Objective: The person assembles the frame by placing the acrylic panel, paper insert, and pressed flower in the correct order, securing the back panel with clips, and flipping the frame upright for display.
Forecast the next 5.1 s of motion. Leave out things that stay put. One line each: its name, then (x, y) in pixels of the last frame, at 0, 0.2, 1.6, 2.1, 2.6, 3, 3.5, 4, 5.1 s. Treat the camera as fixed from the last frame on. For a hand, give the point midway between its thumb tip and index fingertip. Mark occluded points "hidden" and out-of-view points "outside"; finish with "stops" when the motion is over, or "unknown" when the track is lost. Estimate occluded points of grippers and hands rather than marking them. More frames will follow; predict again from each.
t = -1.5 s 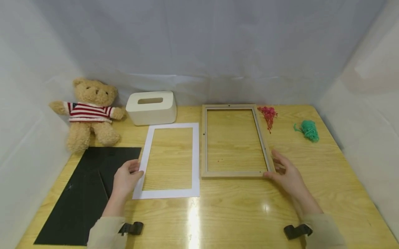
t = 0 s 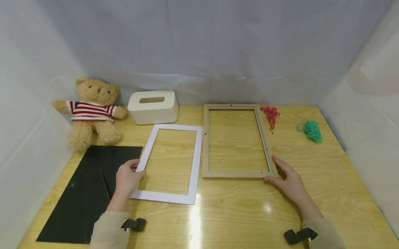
left hand: (138, 165) (138, 165) (199, 159) stops
right hand: (262, 166) (261, 166) (319, 158) (326, 157) (324, 161) (325, 159) (334, 160) (335, 158) (348, 129)

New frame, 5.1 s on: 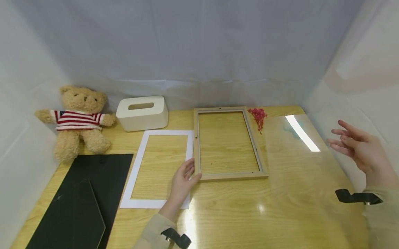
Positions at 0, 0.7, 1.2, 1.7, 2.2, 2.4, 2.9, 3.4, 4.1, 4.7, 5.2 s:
clear acrylic panel: (299, 154) (286, 125) (256, 120) (236, 126) (229, 135) (229, 138) (226, 139) stops
right hand: (329, 126) (318, 104) (280, 95) (256, 100) (248, 104) (245, 105) (239, 109) (239, 111) (237, 119) (240, 121) (249, 132)

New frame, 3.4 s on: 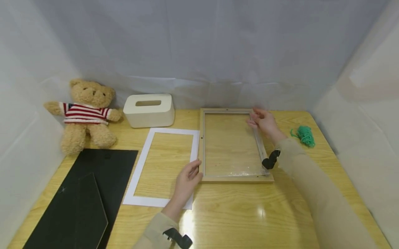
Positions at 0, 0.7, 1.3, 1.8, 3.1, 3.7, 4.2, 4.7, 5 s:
left hand: (197, 166) (196, 166) (197, 166) (197, 166) (195, 162) (196, 159) (144, 152) (138, 159) (137, 161)
right hand: (247, 113) (244, 122) (247, 123) (256, 135) (258, 169) stops

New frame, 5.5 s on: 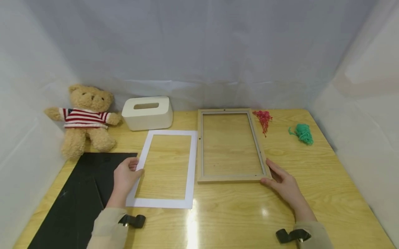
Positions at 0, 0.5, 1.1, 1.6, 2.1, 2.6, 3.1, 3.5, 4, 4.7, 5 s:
white paper mat insert: (165, 167) (165, 168) (165, 168) (164, 167) (159, 159) (180, 148) (209, 141) (221, 140) (228, 141) stops
left hand: (137, 163) (136, 162) (136, 163) (134, 158) (127, 151) (146, 145) (175, 138) (187, 135) (197, 137) stops

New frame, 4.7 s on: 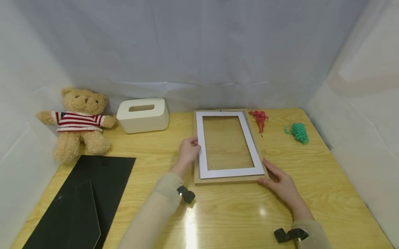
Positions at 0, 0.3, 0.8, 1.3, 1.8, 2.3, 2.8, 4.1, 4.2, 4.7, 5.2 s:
left hand: (193, 142) (194, 141) (194, 143) (189, 146) (163, 159) (152, 169) (175, 172) (193, 164) stops

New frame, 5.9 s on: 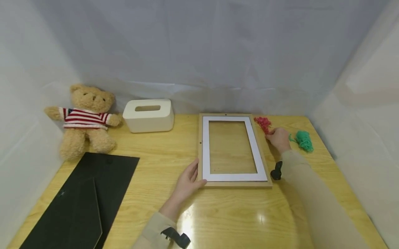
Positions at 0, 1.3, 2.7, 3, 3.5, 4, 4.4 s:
pink pressed flower sprig: (264, 124) (244, 130) (230, 135) stops
right hand: (260, 135) (244, 144) (234, 146) (242, 153) (255, 163) (256, 172) (256, 172)

